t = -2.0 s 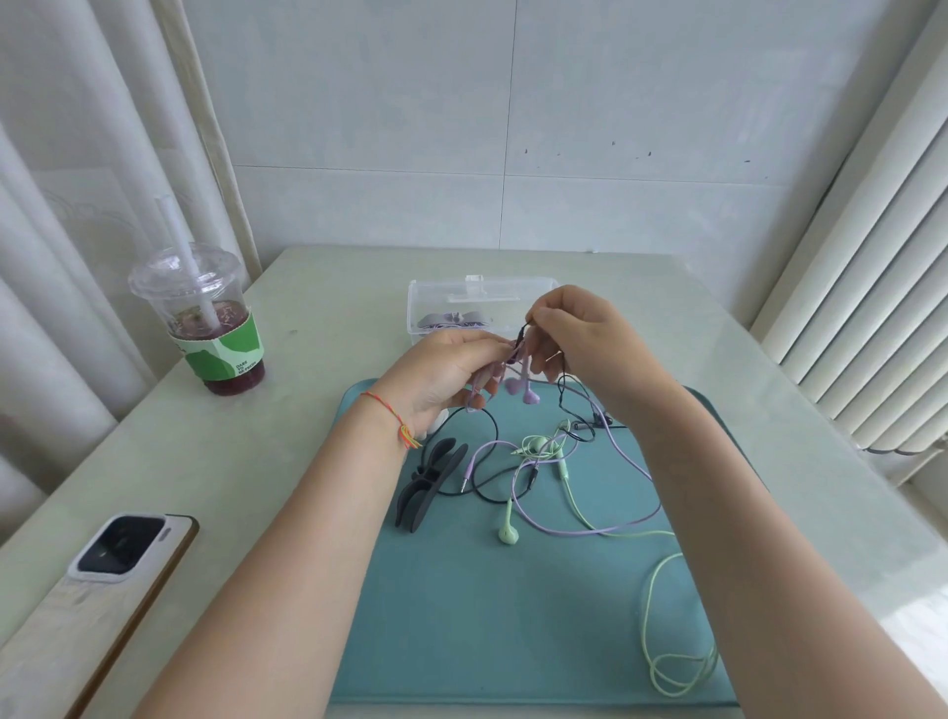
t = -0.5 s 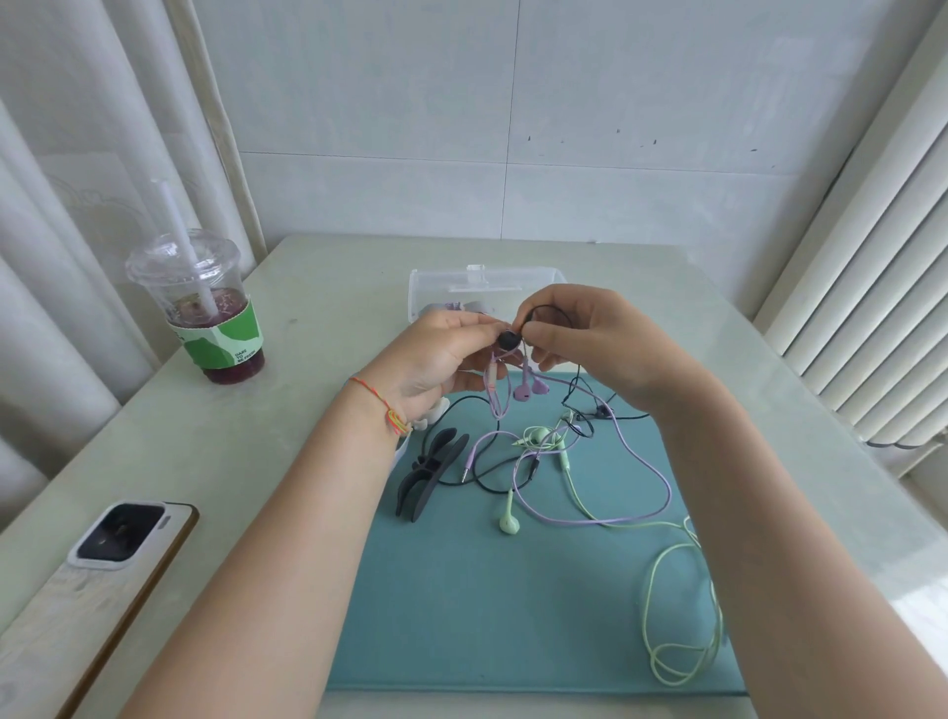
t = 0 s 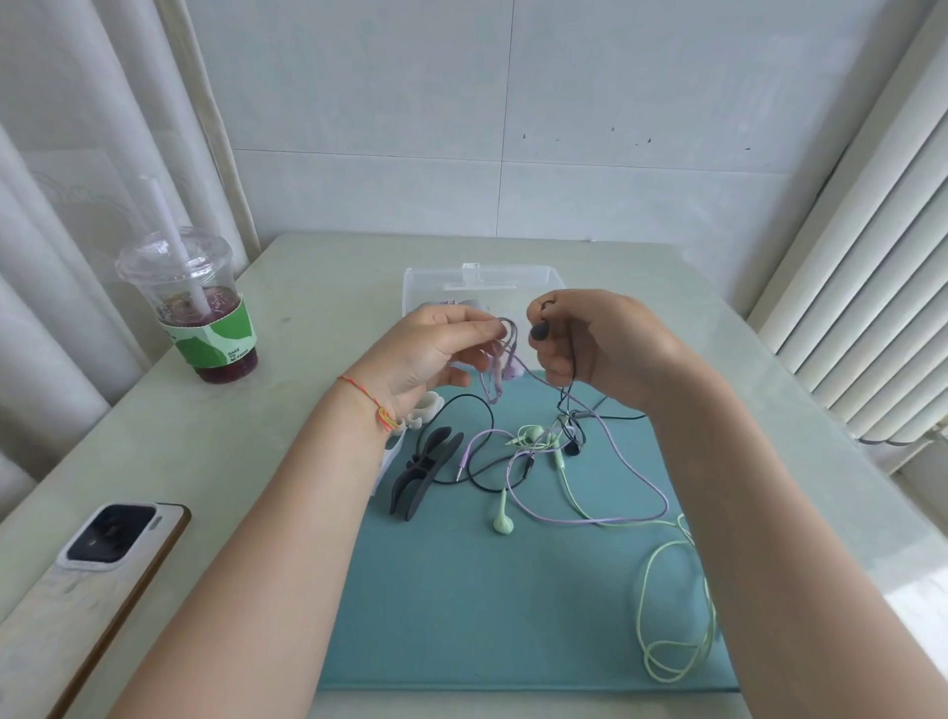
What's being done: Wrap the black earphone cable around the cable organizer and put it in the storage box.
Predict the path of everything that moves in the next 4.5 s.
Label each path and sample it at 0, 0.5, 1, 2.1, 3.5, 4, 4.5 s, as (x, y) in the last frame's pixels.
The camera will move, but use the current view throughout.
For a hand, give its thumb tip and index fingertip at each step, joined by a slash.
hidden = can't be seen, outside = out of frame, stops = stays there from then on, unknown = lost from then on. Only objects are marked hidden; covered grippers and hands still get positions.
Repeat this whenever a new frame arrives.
black earphones: (569, 378) (545, 371) (554, 380) (538, 405) (571, 395) (512, 329) (532, 362)
purple earphones: (521, 427) (533, 442) (539, 421) (514, 420) (490, 420) (485, 413) (485, 413)
left hand: (501, 329)/(503, 339) (482, 342)/(493, 338) (519, 352)/(524, 361) (521, 321)/(539, 306) (514, 378)/(508, 344) (417, 299)/(429, 307) (552, 362)/(540, 364)
right hand: (543, 320)/(536, 330) (535, 311)/(517, 314) (563, 332)/(542, 323) (529, 321)/(526, 340) (549, 310)/(554, 320) (557, 355)/(549, 362) (550, 282)/(539, 312)

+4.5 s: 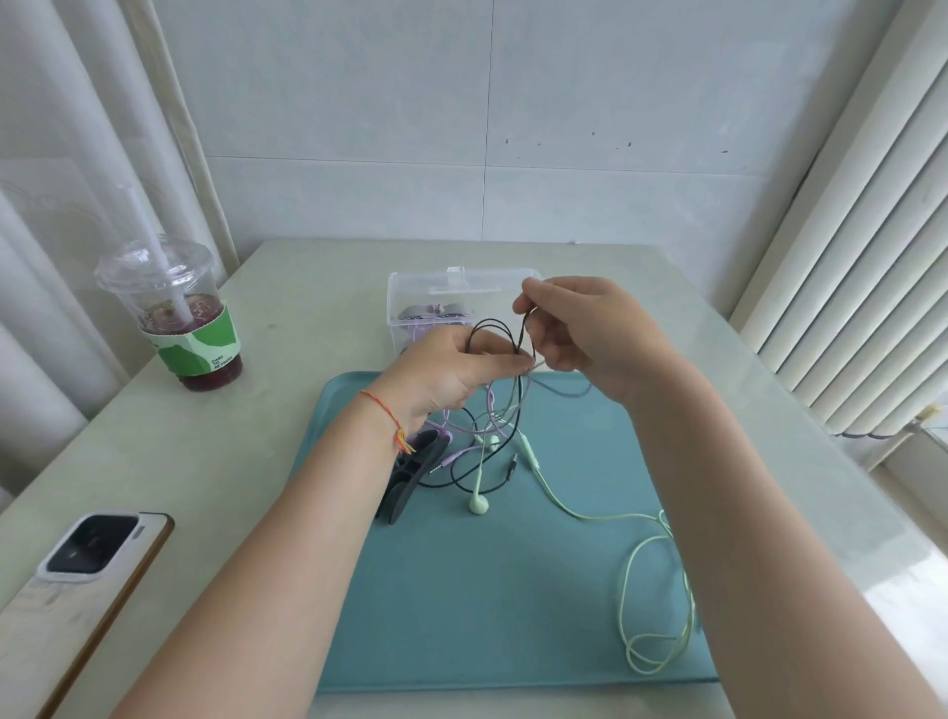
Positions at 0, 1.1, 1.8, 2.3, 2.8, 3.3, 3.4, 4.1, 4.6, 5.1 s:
black earphones: (511, 363) (472, 322) (438, 322) (466, 333) (505, 335) (488, 332) (485, 329) (513, 375) (499, 301) (503, 307)
left hand: (531, 362)/(519, 365) (467, 293)/(471, 307) (414, 287)/(419, 297) (375, 295)/(386, 296) (516, 355)/(502, 354) (450, 333)/(456, 328) (442, 327)/(451, 324) (515, 310)/(495, 367) (432, 274)/(445, 305) (527, 357)/(523, 354)
right hand: (527, 285)/(517, 314) (501, 321)/(498, 330) (541, 333)/(520, 344) (557, 348)/(562, 359) (559, 270)/(553, 299) (559, 299)/(562, 318) (558, 330)/(561, 339) (495, 342)/(534, 358) (549, 318)/(536, 338) (514, 288)/(501, 304)

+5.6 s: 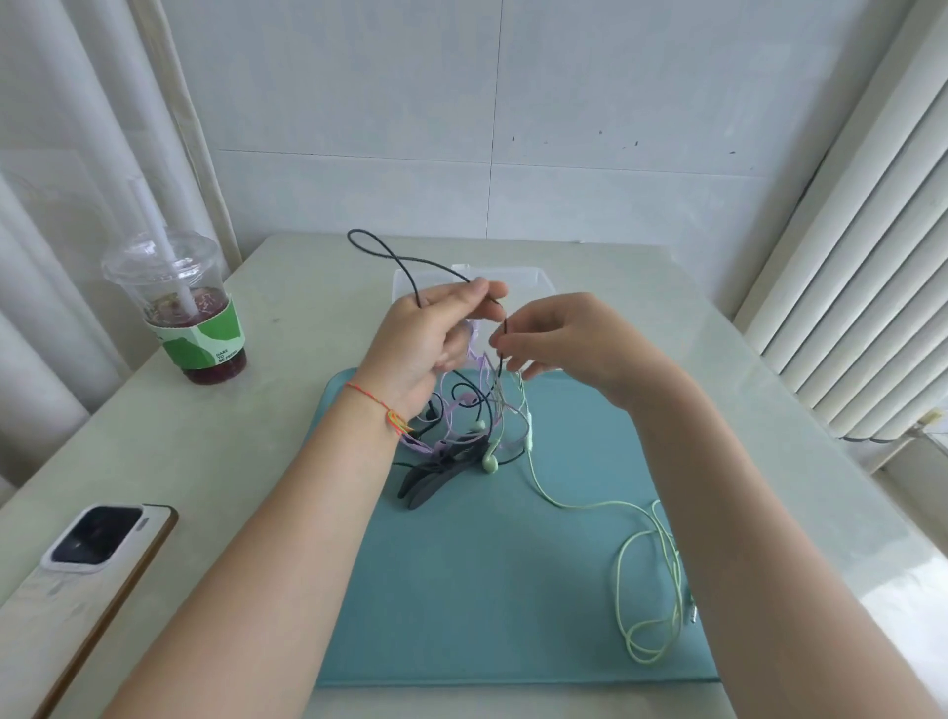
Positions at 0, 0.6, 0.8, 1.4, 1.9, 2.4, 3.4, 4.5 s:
black earphones: (474, 289) (508, 318) (514, 317) (547, 329) (499, 363) (480, 307) (537, 375) (525, 386)
purple earphones: (465, 408) (490, 413) stops
left hand: (479, 284)/(503, 297) (522, 349)/(514, 359) (529, 354)/(520, 357) (479, 357)/(472, 358) (513, 302)/(525, 333) (427, 294)/(433, 328) (487, 325)/(499, 348) (505, 329)/(500, 357)
right hand: (502, 345)/(500, 348) (537, 304)/(544, 318) (536, 301)/(539, 316) (581, 253)/(566, 267) (523, 351)/(505, 371) (646, 289)/(648, 320) (610, 316)/(591, 301) (507, 335)/(492, 333)

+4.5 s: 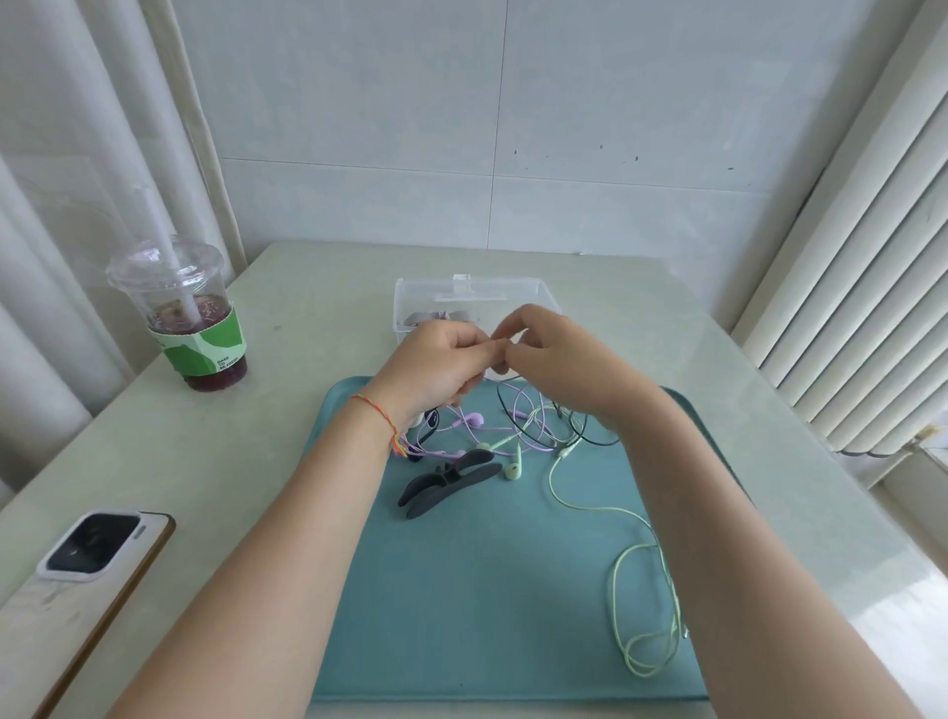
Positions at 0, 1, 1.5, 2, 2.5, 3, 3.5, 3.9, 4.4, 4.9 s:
black earphones: (526, 397) (528, 336) (535, 360) (565, 351) (539, 331) (523, 338) (494, 379) (493, 392) (473, 377) (460, 381)
purple earphones: (486, 420) (490, 422) (493, 420) (483, 431) (481, 441) stops
left hand: (507, 341)/(501, 369) (495, 382)/(502, 378) (492, 385)/(506, 376) (474, 370)/(491, 358) (513, 347)/(529, 339) (510, 318)/(521, 349) (510, 333)/(528, 354) (516, 331)/(529, 355) (451, 274)/(494, 271) (458, 294)/(489, 293)
right hand: (509, 347)/(494, 344) (585, 255)/(585, 258) (608, 261)/(604, 257) (611, 248)/(610, 249) (621, 237)/(621, 240) (595, 251)/(597, 254) (538, 337)/(503, 317) (522, 311)/(509, 317) (483, 367)/(482, 406) (472, 390)/(474, 412)

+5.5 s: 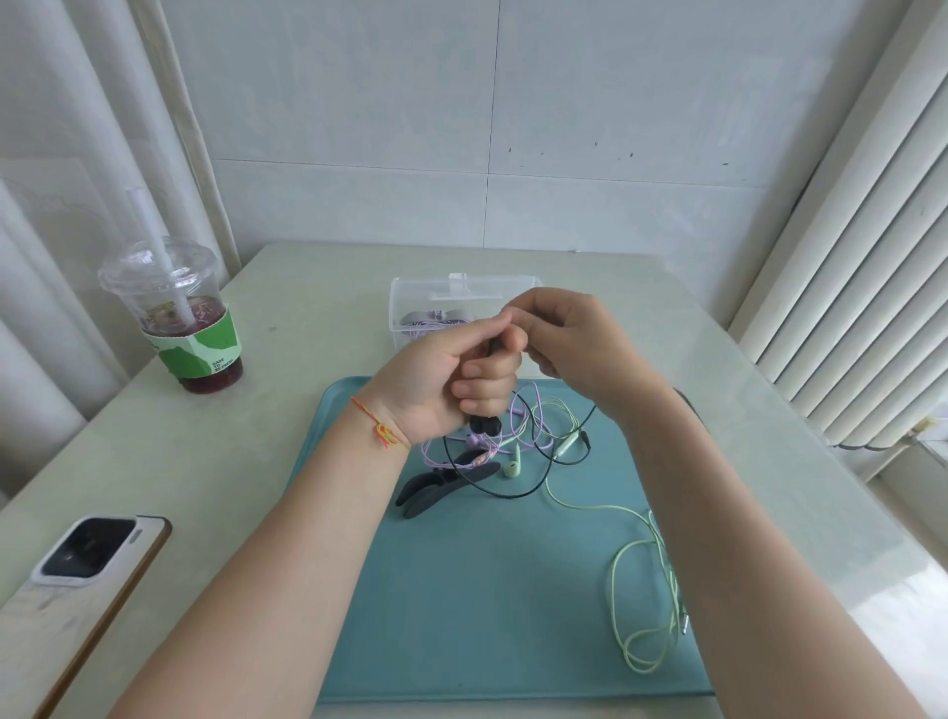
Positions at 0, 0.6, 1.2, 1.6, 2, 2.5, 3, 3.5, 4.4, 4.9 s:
black earphones: (492, 408) (467, 370) (476, 388) (495, 400) (477, 386) (468, 368) (458, 359) (485, 386) (451, 341) (480, 379)
left hand: (514, 317)/(522, 349) (429, 265)/(471, 257) (478, 311)/(504, 328) (526, 333)/(527, 375) (474, 290)/(508, 289) (445, 279)/(471, 274) (434, 282)/(477, 283) (506, 334)/(530, 376) (434, 282)/(467, 271) (503, 308)/(526, 373)
right hand: (507, 312)/(504, 333) (479, 387)/(466, 405) (502, 351)/(505, 372) (527, 301)/(531, 320) (500, 329)/(501, 357) (476, 364)/(470, 396) (487, 373)/(488, 398) (505, 330)/(526, 341) (473, 399)/(467, 420) (512, 318)/(517, 329)

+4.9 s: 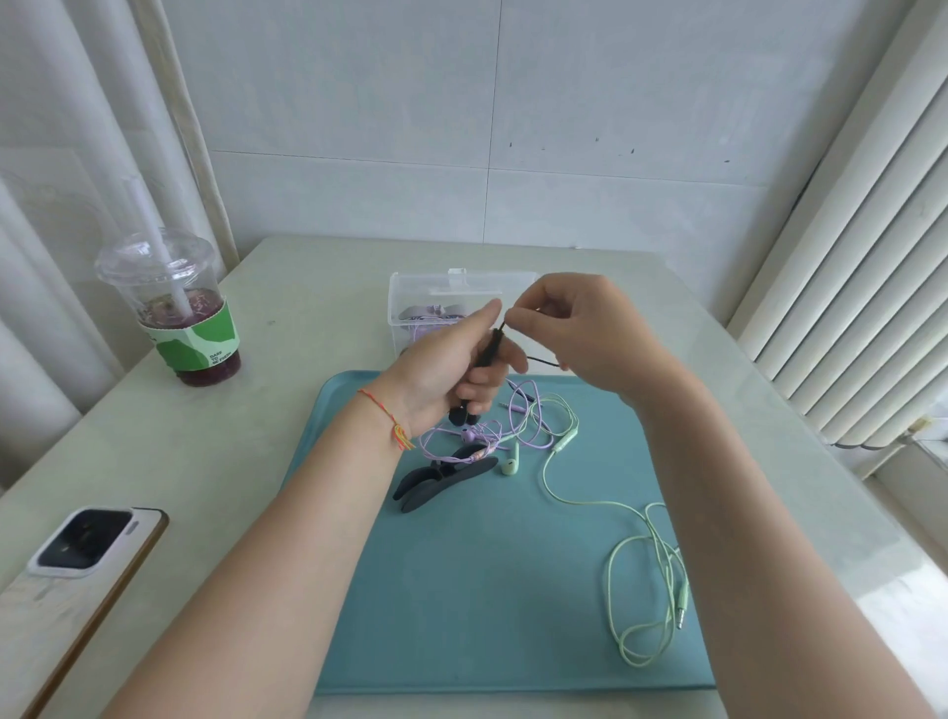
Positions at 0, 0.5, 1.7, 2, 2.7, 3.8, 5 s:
black earphones: (478, 374) (473, 338) (469, 372) (477, 387) (471, 382) (468, 366) (458, 371)
left hand: (502, 303)/(524, 368) (460, 276)/(504, 269) (493, 311)/(517, 357) (525, 330)/(509, 368) (492, 326)/(471, 359) (458, 295)/(459, 322) (423, 358)/(421, 349)
right hand: (511, 313)/(516, 324) (500, 364)/(499, 392) (512, 309)/(522, 323) (512, 292)/(505, 315) (537, 303)/(559, 255) (487, 330)/(454, 320) (468, 329)/(447, 329)

